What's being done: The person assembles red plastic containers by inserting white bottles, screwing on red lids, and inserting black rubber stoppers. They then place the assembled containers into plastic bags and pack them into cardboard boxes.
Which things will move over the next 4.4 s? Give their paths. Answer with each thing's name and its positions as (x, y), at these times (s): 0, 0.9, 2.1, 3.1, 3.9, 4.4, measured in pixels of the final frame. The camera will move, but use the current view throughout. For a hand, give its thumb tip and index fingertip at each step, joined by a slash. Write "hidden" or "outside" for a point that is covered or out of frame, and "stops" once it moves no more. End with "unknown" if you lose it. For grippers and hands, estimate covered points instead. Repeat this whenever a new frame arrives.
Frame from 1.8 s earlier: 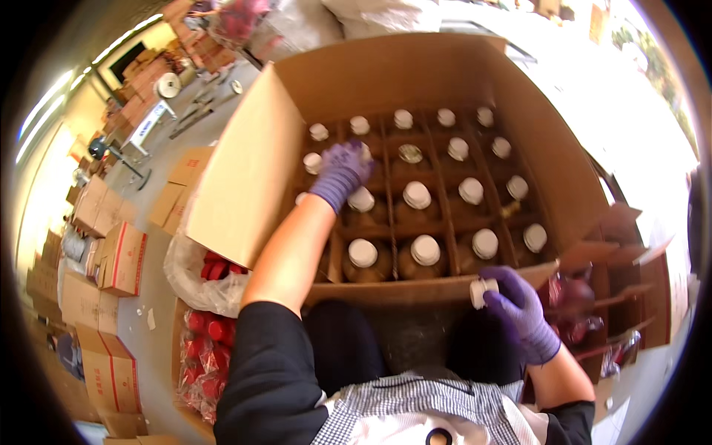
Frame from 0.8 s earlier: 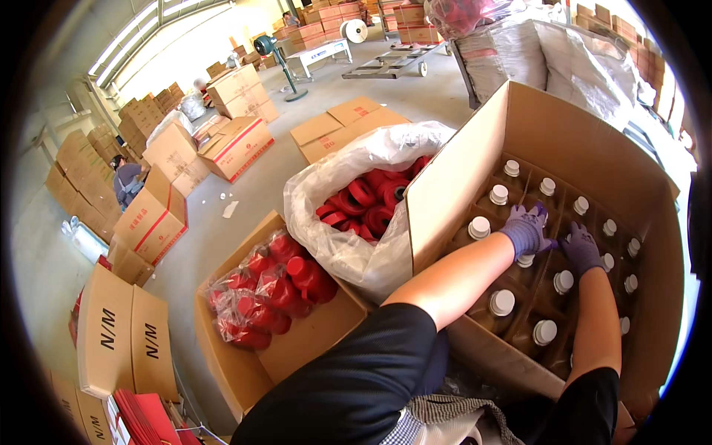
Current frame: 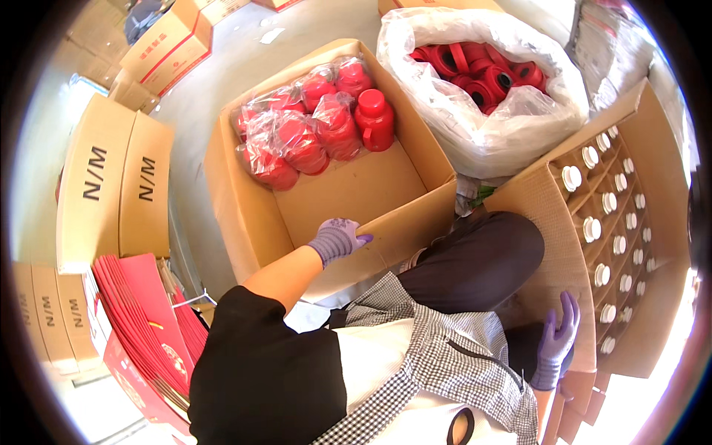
red thermos shell with handle: (376, 126) (379, 160) (448, 227) (415, 264) (474, 261) (512, 362)
red cup lid: (372, 101) (384, 120) (602, 258) (596, 277) stops
silver glass liner with white stopper: (564, 180) (564, 180) (564, 180) (579, 266) (521, 387) (535, 405)
left hand: (372, 240)/(352, 236) (372, 160)/(365, 159) (437, 185)/(439, 156) (517, 216)/(528, 236) (509, 213)/(520, 212) (505, 315)/(533, 282)
right hand: (553, 314)/(564, 296) (525, 316)/(550, 287) (596, 256)/(621, 235) (595, 328)/(585, 304) (528, 417)/(544, 400) (513, 410)/(537, 385)

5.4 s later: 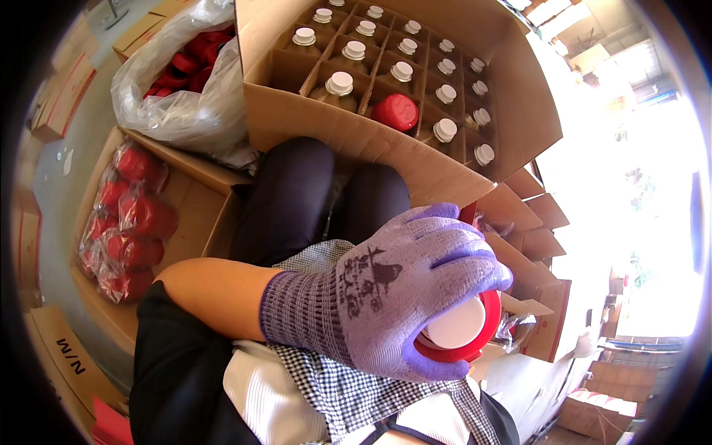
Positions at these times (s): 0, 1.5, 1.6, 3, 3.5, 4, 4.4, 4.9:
red thermos shell with handle: (473, 334) (403, 262) (404, 260) (364, 212) (371, 208) (342, 199) (364, 176) (364, 176)
red cup lid: (395, 112) (382, 210) (382, 206) hidden hidden hidden hidden hidden
silver glass liner with white stopper: (454, 323) hidden hidden (376, 182) (379, 188) (358, 167) (367, 179) (367, 179)
red threaded base with black plug: hidden hidden hidden hidden hidden (240, 110) (281, 186) (321, 208)
left hand: (450, 368)/(506, 268) (355, 245)/(398, 208) (364, 237)/(396, 191) (207, 81)/(206, 77) (232, 85)/(226, 91) (205, 101)/(235, 83) (289, 295)/(329, 211) (321, 291)/(326, 190)
right hand: (436, 262)/(446, 238) (426, 286)/(436, 267) (425, 285)/(435, 266) (386, 183)/(400, 185) (381, 166)/(392, 176) (331, 155)/(337, 104) (302, 234)/(302, 173) (347, 253)/(344, 211)

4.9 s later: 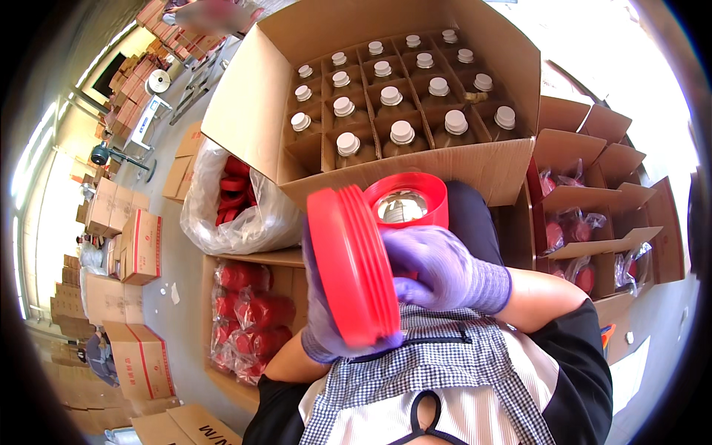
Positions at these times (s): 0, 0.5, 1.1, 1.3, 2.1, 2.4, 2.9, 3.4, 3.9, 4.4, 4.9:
red thermos shell with handle: (409, 211) (409, 211) (409, 211) (409, 211) (409, 211) (409, 211) (409, 211) (409, 252) (406, 247) (405, 245) (409, 240)
red threaded base with black plug: (353, 267) (347, 227) (390, 213) (364, 193) (385, 182) (399, 131) (402, 199) (401, 182) (392, 185) (391, 180) (426, 163)
left hand: (382, 327)/(358, 249) (374, 310)/(352, 222) (412, 292)/(373, 201) (398, 282)/(367, 182) (415, 258)/(370, 163) (409, 195)/(376, 125) (380, 258)/(400, 211) (399, 208)/(381, 163) (350, 174)/(362, 150) (345, 163)/(375, 155) (422, 162)/(417, 149)
right hand: (381, 294)/(366, 264) (383, 249)/(377, 200) (394, 247)/(376, 170) (397, 240)/(383, 168) (400, 204)/(391, 135) (414, 125)/(409, 123) (445, 176)/(428, 151) (422, 163)/(393, 162) (446, 157)/(395, 166) (411, 153)/(395, 155) (413, 142)/(392, 137)

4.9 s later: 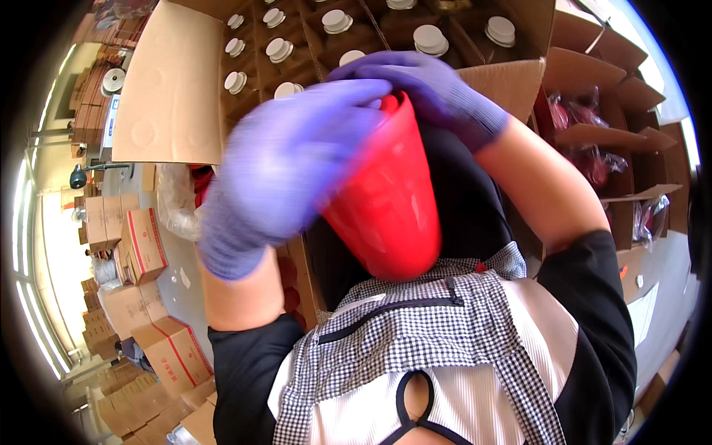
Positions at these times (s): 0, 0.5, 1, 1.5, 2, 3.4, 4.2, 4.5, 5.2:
red thermos shell with handle: (384, 211) (411, 209) (319, 263) (390, 296) (328, 260) (330, 285) (286, 254) (401, 245) (465, 258)
red cup lid: hidden hidden hidden hidden hidden hidden (380, 295) (359, 272) (325, 233)
red threaded base with black plug: (384, 115) (356, 122) (332, 137) (362, 139) (329, 131) (356, 161) (330, 97) (483, 165) (585, 238)
left hand: (364, 133)/(365, 100) (471, 218)/(413, 88) (282, 161)/(315, 100) (441, 177)/(411, 85) (241, 164)/(304, 114) (323, 195)/(326, 162) (303, 202)/(275, 110) (373, 188)/(364, 158) (425, 247)/(413, 241)
right hand: (363, 84)/(335, 81) (368, 86)/(348, 90) (389, 97)/(340, 112) (360, 83)/(320, 96) (375, 111)/(342, 107) (396, 77)/(351, 128) (389, 81)/(348, 69) (495, 295)/(495, 163) (591, 248)/(559, 179)

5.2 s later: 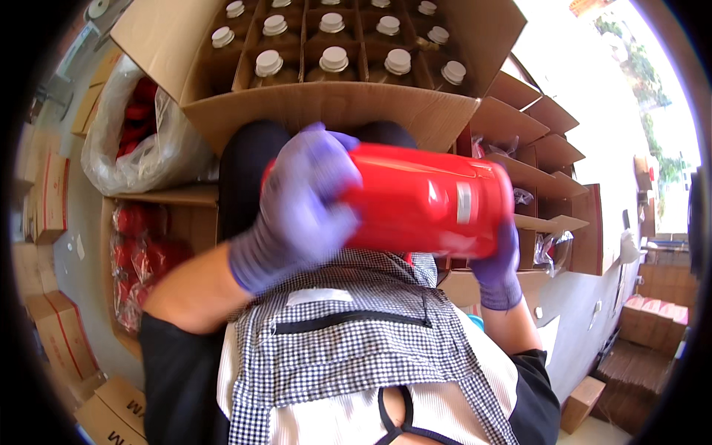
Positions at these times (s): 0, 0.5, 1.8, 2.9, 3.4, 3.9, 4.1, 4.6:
red thermos shell with handle: (406, 202) (411, 233) (360, 244) (301, 248) (339, 217) (352, 248) (353, 253) (377, 195)
red cup lid: (269, 178) hidden hidden hidden hidden hidden hidden (238, 158)
red threaded base with black plug: (501, 208) (500, 232) (441, 252) (394, 259) (431, 227) (443, 263) (443, 273) (468, 212)
two-pronged hand tool: (428, 46) (428, 46) (428, 46) (440, 267) (470, 246) (491, 289) (494, 305) (487, 205)
left hand: (364, 202)/(356, 193) (339, 195)/(341, 192) (323, 195)/(326, 203) (345, 188)/(359, 194) (268, 165)/(269, 161) (317, 176)/(328, 175) (336, 175)/(346, 177) (310, 173)/(297, 177)
right hand: (505, 219)/(475, 181) (519, 240)/(472, 160) (426, 324)/(421, 231) (458, 267)/(453, 266) (434, 251)/(454, 231) (489, 298)/(484, 291) (496, 294)/(482, 294) (461, 213)/(457, 204)

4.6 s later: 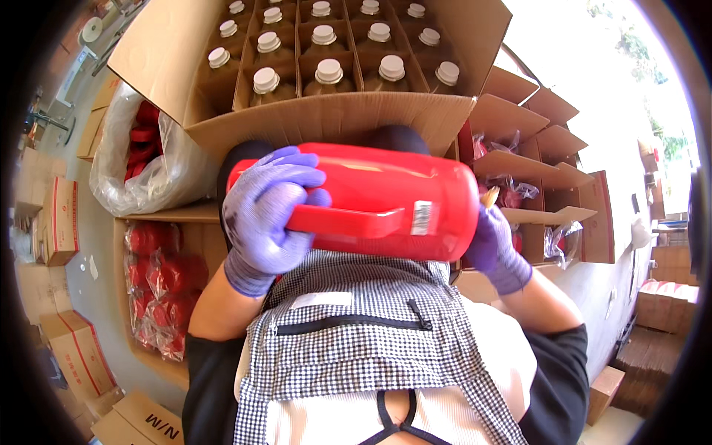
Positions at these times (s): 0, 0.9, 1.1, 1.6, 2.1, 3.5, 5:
red thermos shell with handle: (373, 204) (361, 254) (376, 218) (308, 194) (366, 206) (238, 204) (305, 197)
red threaded base with black plug: (465, 211) (446, 271) (473, 217) (401, 198) (449, 201) hidden (353, 216)
two-pronged hand tool: (487, 202) (494, 303) (516, 241) (514, 230) (485, 192) hidden (399, 37)
clear plastic bag: hidden hidden hidden hidden hidden (131, 282) (280, 141)
left hand: (310, 186)/(298, 191) (311, 188)/(320, 190) (290, 180)/(291, 182) (254, 174)/(265, 171) (286, 193)/(282, 191) (123, 278)/(128, 279) (293, 281)/(305, 239)
right hand: (462, 213)/(458, 203) (491, 288)/(486, 285) (485, 225)/(483, 214) (482, 223)/(481, 201) (455, 201)/(458, 198) (243, 185)/(196, 158) (419, 239)/(392, 225)

